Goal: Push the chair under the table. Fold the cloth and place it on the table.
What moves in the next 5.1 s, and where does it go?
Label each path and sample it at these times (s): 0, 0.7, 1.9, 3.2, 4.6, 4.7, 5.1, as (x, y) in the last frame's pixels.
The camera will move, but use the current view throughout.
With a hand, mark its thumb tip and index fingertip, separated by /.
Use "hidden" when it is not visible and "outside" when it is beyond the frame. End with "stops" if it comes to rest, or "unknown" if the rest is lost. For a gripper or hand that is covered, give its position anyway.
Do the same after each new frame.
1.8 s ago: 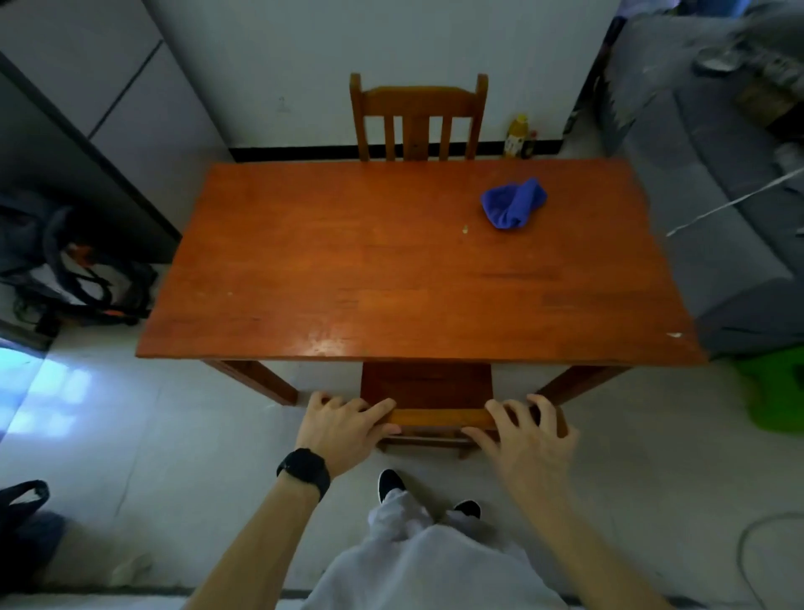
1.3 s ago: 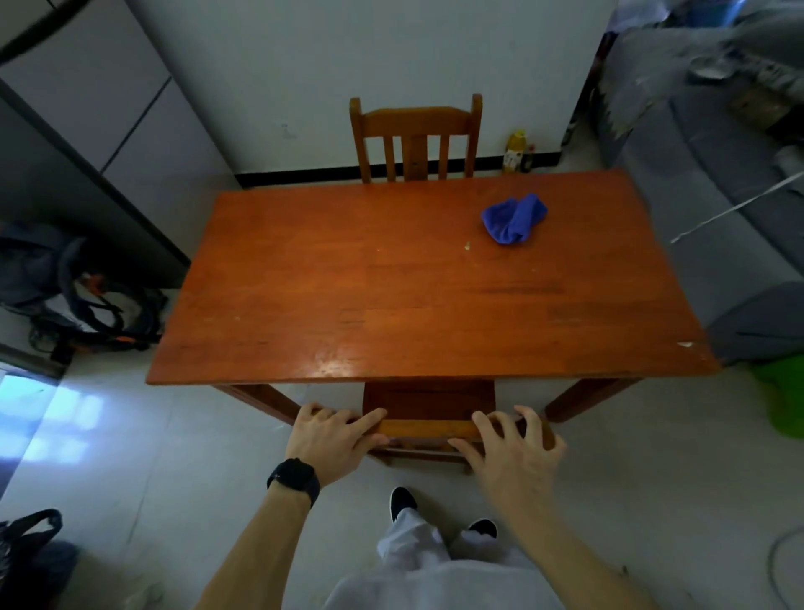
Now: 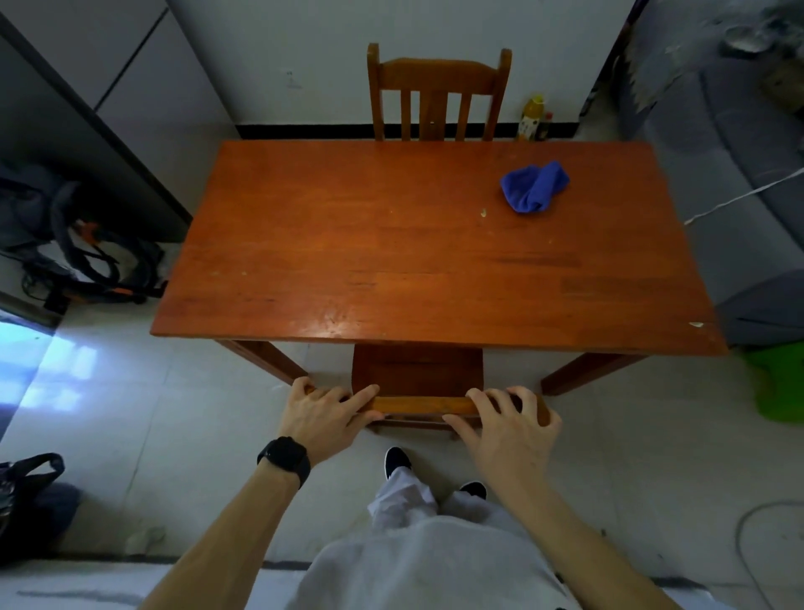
wooden slat-back chair: (421, 402) (417, 391) (425, 379) (419, 371) (335, 414) stops
left hand: (376, 408)/(367, 388) (373, 396)/(376, 365) (388, 373)/(392, 341) (384, 361)/(367, 346) (544, 215)/(532, 210) (535, 201)/(518, 197) (526, 169)/(521, 173)
right hand: (452, 414)/(474, 397) (442, 401)/(477, 379) (454, 377)/(491, 361) (447, 363)/(472, 349) (627, 204)/(616, 196) (609, 195)/(601, 186) (542, 159)/(538, 142)

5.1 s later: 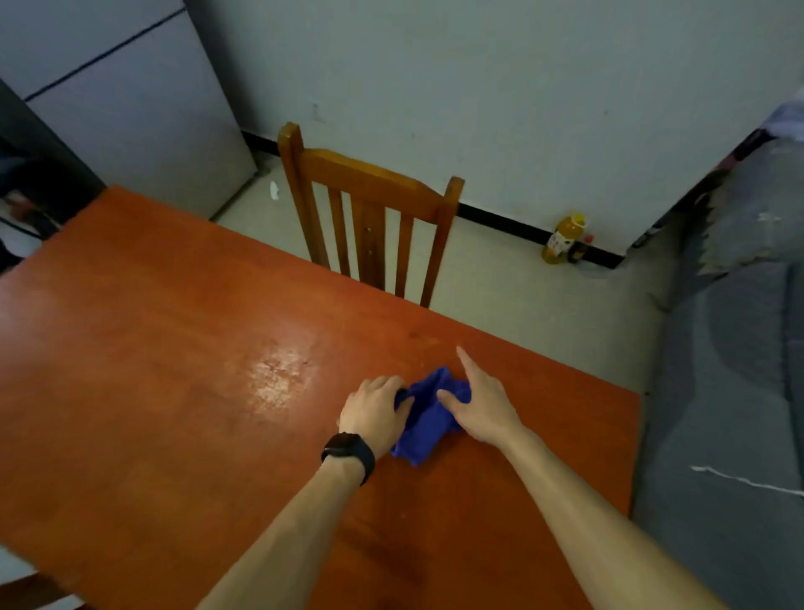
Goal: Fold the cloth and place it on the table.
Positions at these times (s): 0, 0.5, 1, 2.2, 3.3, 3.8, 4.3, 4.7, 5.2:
blue cloth: (428, 414) (505, 528) outside outside outside outside outside outside outside
left hand: (409, 396)/(405, 392) outside/(507, 569) outside outside outside outside outside outside outside
right hand: (438, 390)/(456, 352) (564, 574)/(552, 557) outside outside outside outside outside outside/(463, 574) outside

